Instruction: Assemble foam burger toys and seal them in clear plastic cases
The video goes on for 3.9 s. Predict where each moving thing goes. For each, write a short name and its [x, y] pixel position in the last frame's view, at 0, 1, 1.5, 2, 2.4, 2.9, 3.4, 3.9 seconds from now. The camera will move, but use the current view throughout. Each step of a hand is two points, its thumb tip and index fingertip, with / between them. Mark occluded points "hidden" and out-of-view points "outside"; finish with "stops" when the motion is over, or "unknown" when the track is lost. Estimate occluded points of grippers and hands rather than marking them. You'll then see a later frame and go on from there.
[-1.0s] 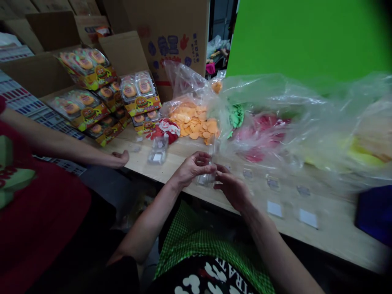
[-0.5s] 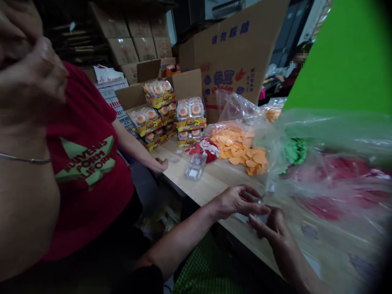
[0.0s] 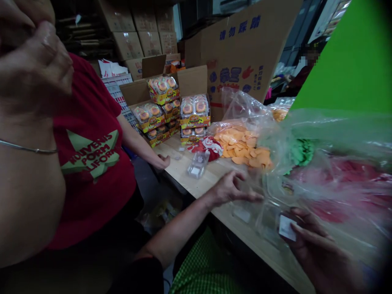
clear plastic clamshell case: [281, 214] [219, 179] [218, 189] [218, 199] [218, 187] [231, 191] stops
left hand: [257, 194]/[240, 178] [218, 178]/[220, 182] unknown
right hand: [293, 223]/[295, 211] [214, 199]/[209, 181] [213, 179]/[210, 176] [198, 104]/[167, 110] [292, 193]/[282, 186] outside outside outside/[357, 279]

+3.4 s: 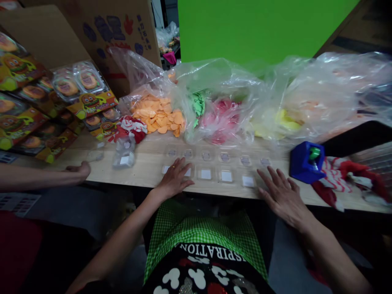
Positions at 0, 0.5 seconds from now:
left hand: [192, 183]/[191, 166] [199, 187]/[197, 164]
right hand: [259, 188]/[258, 172] [240, 184]/[234, 168]

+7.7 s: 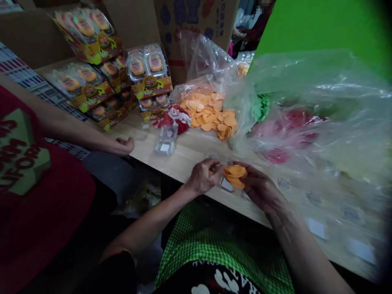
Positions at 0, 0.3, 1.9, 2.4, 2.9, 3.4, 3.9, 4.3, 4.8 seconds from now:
orange foam bun slice: hidden [232, 167] [229, 180] [229, 181] [221, 176] stops
orange foam bun slice: hidden hidden hidden hidden [255, 178] [253, 182] [260, 192] stops
orange foam bun slices: [235, 176] [240, 179] [269, 189] [266, 182] [265, 184] [281, 176] [308, 200] [286, 211] [284, 209]
left hand: [221, 169]/[221, 164] [235, 168]/[234, 162] [231, 198]/[228, 192] [229, 197]/[230, 186] [262, 185]/[256, 174] [253, 181]/[255, 172] [255, 191]/[265, 190] [254, 181]/[256, 182] [253, 193]/[251, 190]
right hand: [239, 178]/[236, 164] [240, 170]/[237, 167] [269, 182]/[267, 177] [272, 188]/[269, 173] [266, 185]/[268, 176] [289, 175]/[294, 179] [313, 201]/[319, 204] [303, 226]/[291, 217] [309, 232]/[288, 215]

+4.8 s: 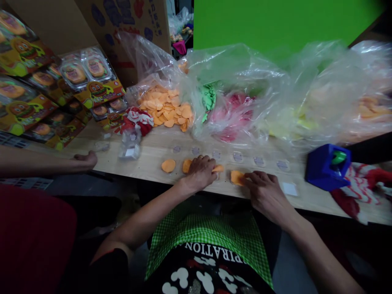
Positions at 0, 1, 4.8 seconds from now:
orange foam bun slice: [217, 168] [212, 174] [209, 167]
orange foam bun slices: [238, 177] [238, 172] [271, 174]
left hand: [213, 172]/[212, 169] [202, 180]/[209, 180] [284, 141]/[279, 141]
right hand: [254, 189]/[241, 181] [255, 183]/[245, 177] [321, 110]/[320, 106]

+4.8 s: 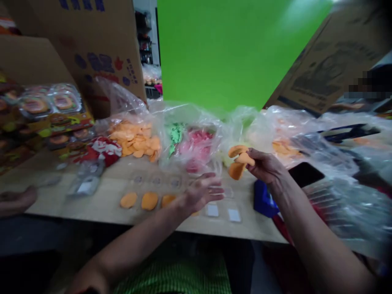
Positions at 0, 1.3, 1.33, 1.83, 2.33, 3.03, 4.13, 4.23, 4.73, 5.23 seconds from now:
orange foam bun slice: [236, 170] [209, 218] [209, 218] [209, 218] [208, 217] [214, 210] [213, 212] [214, 214] [207, 207] [207, 207]
orange foam bun slice: [242, 155] [241, 204] [243, 206] [240, 214] [240, 215] [239, 215] [239, 213] stops
left hand: [221, 180]/[221, 178] [237, 203]/[235, 204] [238, 206]/[236, 206] [242, 209]/[236, 202] [207, 206]/[213, 206] [214, 205]/[216, 205] [203, 212]/[205, 215] [203, 213]/[205, 215] [225, 222]/[227, 223] [223, 218]/[227, 217]
right hand: [245, 155]/[245, 152] [241, 204]/[246, 206] [242, 206]/[248, 209] [259, 216]/[257, 214] unknown

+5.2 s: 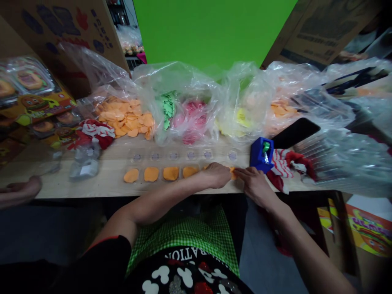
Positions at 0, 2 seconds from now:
left hand: [222, 179]/[225, 178] [141, 151]/[143, 145]
right hand: [246, 184]/[232, 173] [249, 132]/[244, 133]

